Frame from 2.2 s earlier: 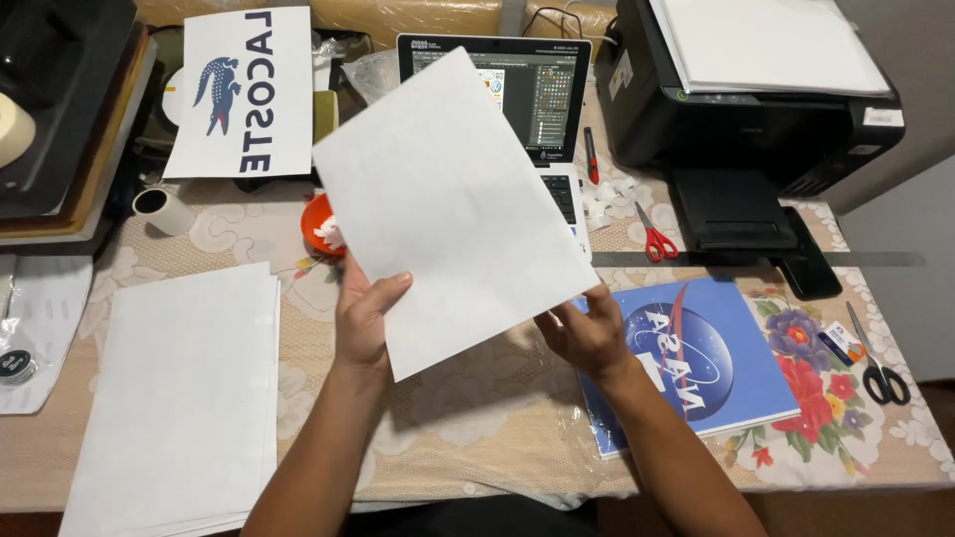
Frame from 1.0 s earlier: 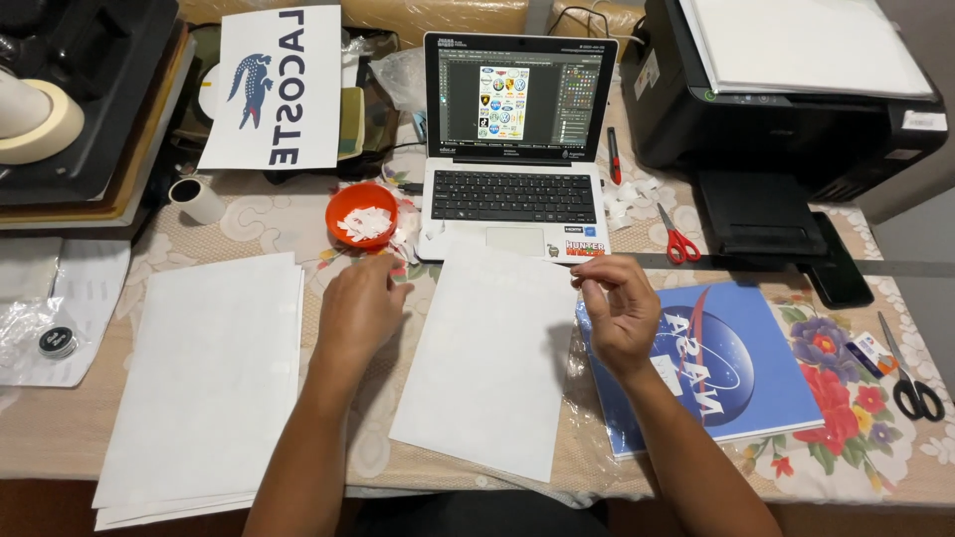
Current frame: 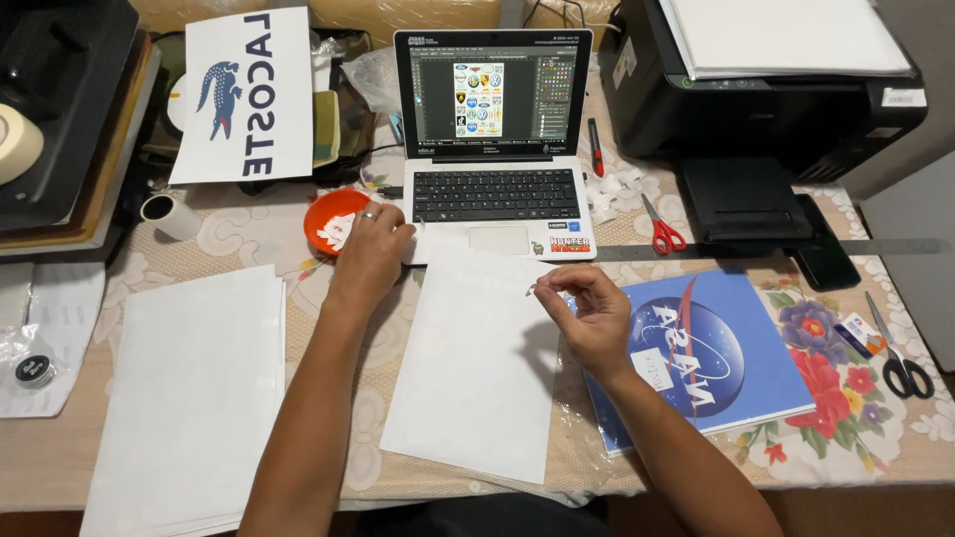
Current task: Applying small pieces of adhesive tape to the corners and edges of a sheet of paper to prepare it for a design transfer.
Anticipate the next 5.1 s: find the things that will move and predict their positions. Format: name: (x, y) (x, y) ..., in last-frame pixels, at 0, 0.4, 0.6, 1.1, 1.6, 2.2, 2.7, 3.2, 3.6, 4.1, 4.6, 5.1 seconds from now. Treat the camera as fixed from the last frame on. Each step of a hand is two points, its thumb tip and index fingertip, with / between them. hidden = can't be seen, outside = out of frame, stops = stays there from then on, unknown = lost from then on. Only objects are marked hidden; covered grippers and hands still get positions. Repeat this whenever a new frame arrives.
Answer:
small strip of adhesive tape: (419, 227) (437, 232) (450, 236) (482, 245) (528, 292) (530, 294) (531, 292) (533, 295) (538, 296) (521, 295) (520, 299) (533, 299)
left hand: (401, 240)/(410, 233) (406, 241)/(415, 232) (405, 240)/(415, 228) (469, 250)/(473, 248) (512, 293)/(520, 291) (517, 298)/(526, 295) (517, 298)/(527, 294) (522, 303)/(531, 299) (526, 307)/(532, 299) (513, 299)/(520, 299) (514, 301)/(517, 299) (522, 308)/(522, 303)
right hand: (537, 291)/(551, 283) (538, 290)/(557, 268) (537, 292)/(560, 266) (532, 297)/(552, 277) (530, 302)/(553, 283) (535, 299)/(553, 286) (534, 298)/(551, 289) (537, 298)/(553, 292) (536, 298)/(554, 290) (518, 303)/(529, 291) (526, 303)/(547, 288) (529, 297)/(545, 289)

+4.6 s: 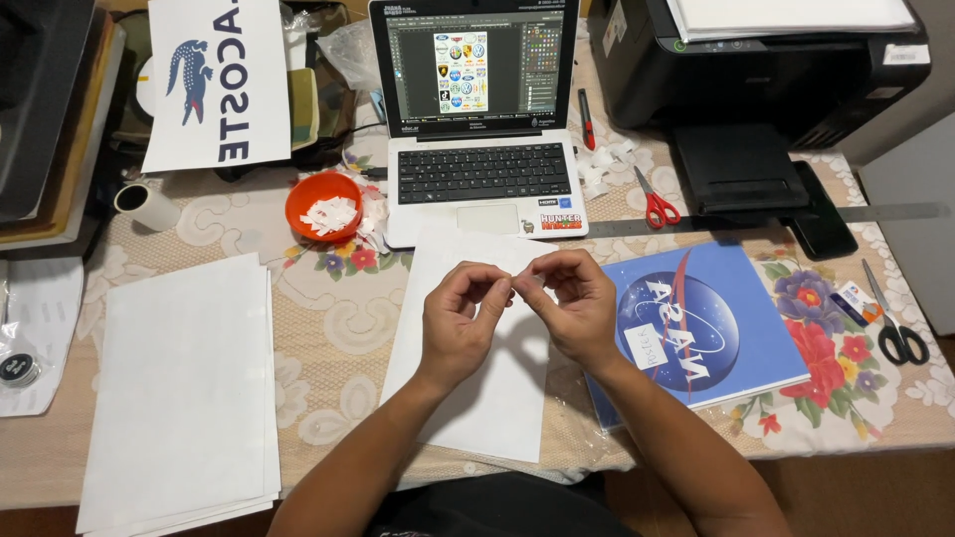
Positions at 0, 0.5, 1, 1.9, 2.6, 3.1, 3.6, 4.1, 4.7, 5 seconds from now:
right hand: (518, 283)/(538, 266) (520, 276)/(536, 268) (514, 282)/(525, 278) (519, 282)/(558, 258) (506, 297)/(530, 279) (517, 285)/(547, 285) (521, 280)/(544, 276) (525, 280)/(526, 270) (513, 285)/(513, 279) (517, 281)/(517, 276)

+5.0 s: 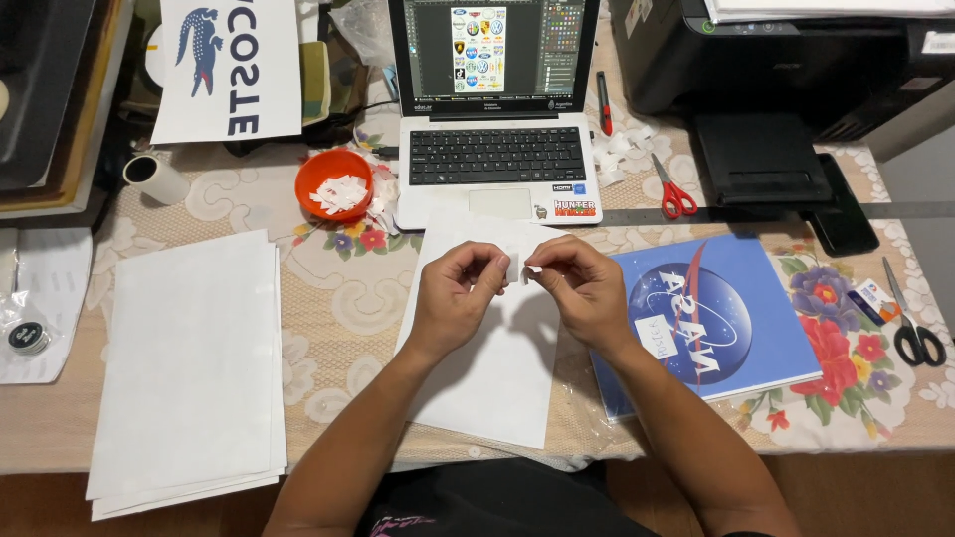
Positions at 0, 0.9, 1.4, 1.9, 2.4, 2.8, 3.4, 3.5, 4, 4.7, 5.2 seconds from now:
left hand: (504, 259)/(509, 264) (508, 266)/(512, 272) (509, 268)/(511, 272) (508, 269)/(510, 274) (509, 269)/(512, 274) (511, 272)/(510, 276) (510, 269)/(514, 275) (509, 270)/(513, 275) (509, 268)/(515, 273) (511, 272)/(516, 277) (514, 274)/(520, 280)

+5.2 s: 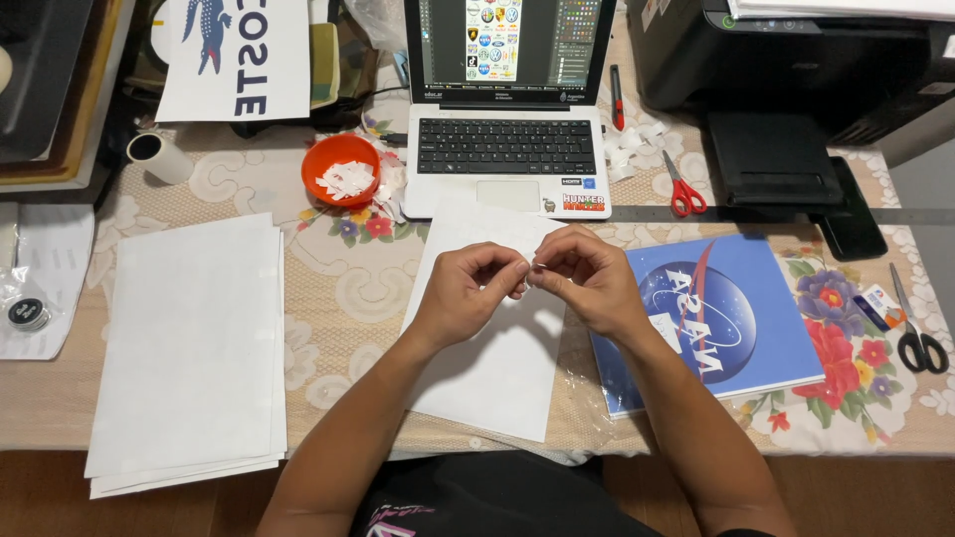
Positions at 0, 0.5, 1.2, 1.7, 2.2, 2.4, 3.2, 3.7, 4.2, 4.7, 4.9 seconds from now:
left hand: (523, 266)/(529, 272) (523, 266)/(528, 271) (540, 295)/(534, 272) (530, 266)/(528, 262) (520, 262)/(521, 261) (519, 259)/(521, 263) (502, 249)/(506, 255) (538, 278)/(529, 267) (523, 274)/(523, 271) (514, 252)/(512, 261) (512, 251)/(508, 262)

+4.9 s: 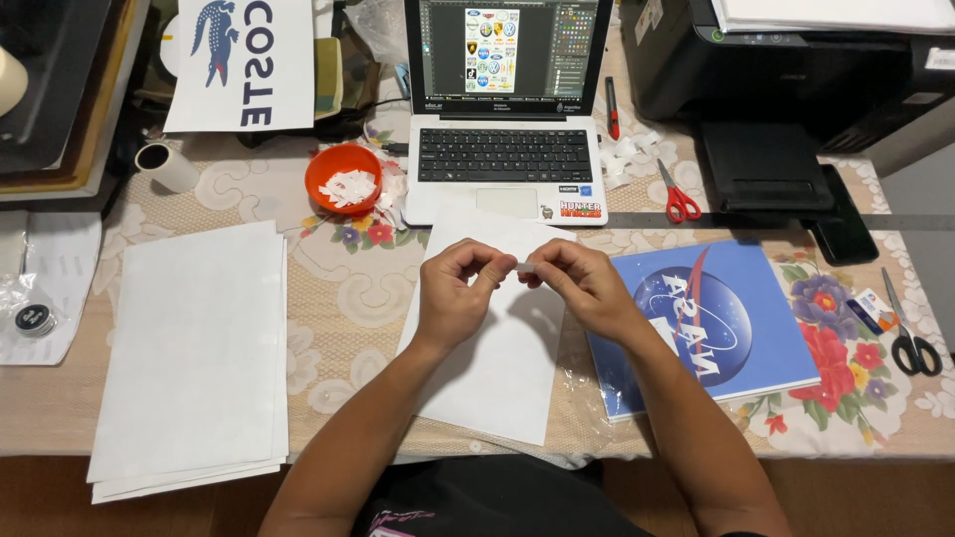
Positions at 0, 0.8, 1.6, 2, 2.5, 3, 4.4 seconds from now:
left hand: (511, 254)/(507, 265) (515, 257)/(516, 275) (497, 247)/(499, 270) (498, 248)/(499, 269) (464, 229)/(478, 247) (511, 256)/(518, 270) (342, 173)/(342, 161)
right hand: (533, 267)/(524, 270) (524, 271)/(520, 276) (527, 272)/(516, 275) (516, 288)/(519, 270) (530, 270)/(532, 274) (525, 274)/(526, 278) (520, 267)/(519, 266)

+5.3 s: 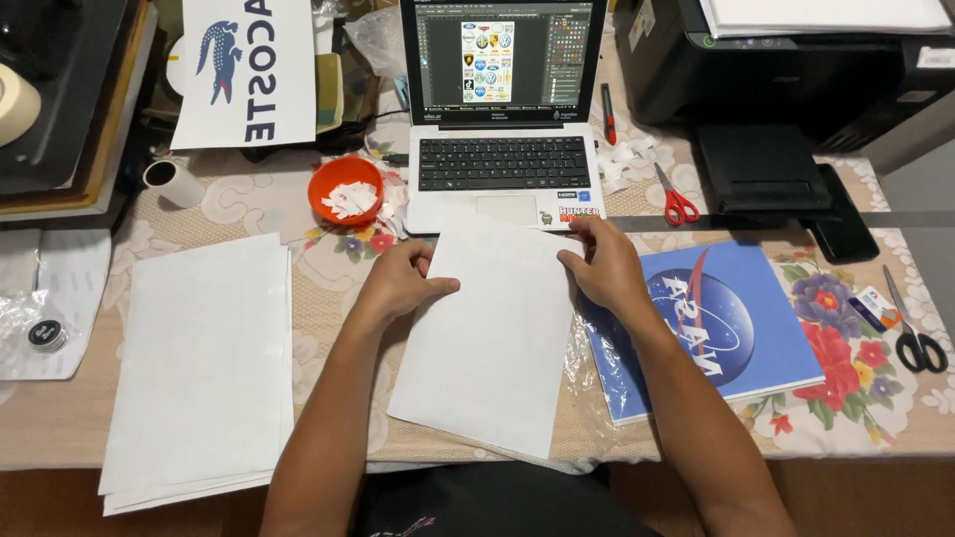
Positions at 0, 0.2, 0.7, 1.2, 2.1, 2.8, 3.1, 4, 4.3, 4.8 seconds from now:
white paper sheet: (486, 336) (487, 311) (451, 273) (448, 261) (522, 213) (510, 230) (503, 209) (469, 207) (476, 200) (449, 213)
left hand: (453, 292)/(434, 266) (447, 267)/(447, 242) (392, 227)/(386, 188) (381, 219)/(372, 181) (529, 341)/(526, 292) (510, 306)/(505, 283) (508, 297)/(514, 303) (508, 314)/(504, 299) (508, 309)/(502, 287) (509, 316)/(504, 294)
right hand: (564, 257)/(573, 228) (571, 236)/(583, 207) (565, 254)/(579, 218) (529, 320)/(538, 326) (548, 320)/(556, 344) (540, 324)/(545, 343) (535, 318)/(544, 336) (530, 314)/(541, 336) stops

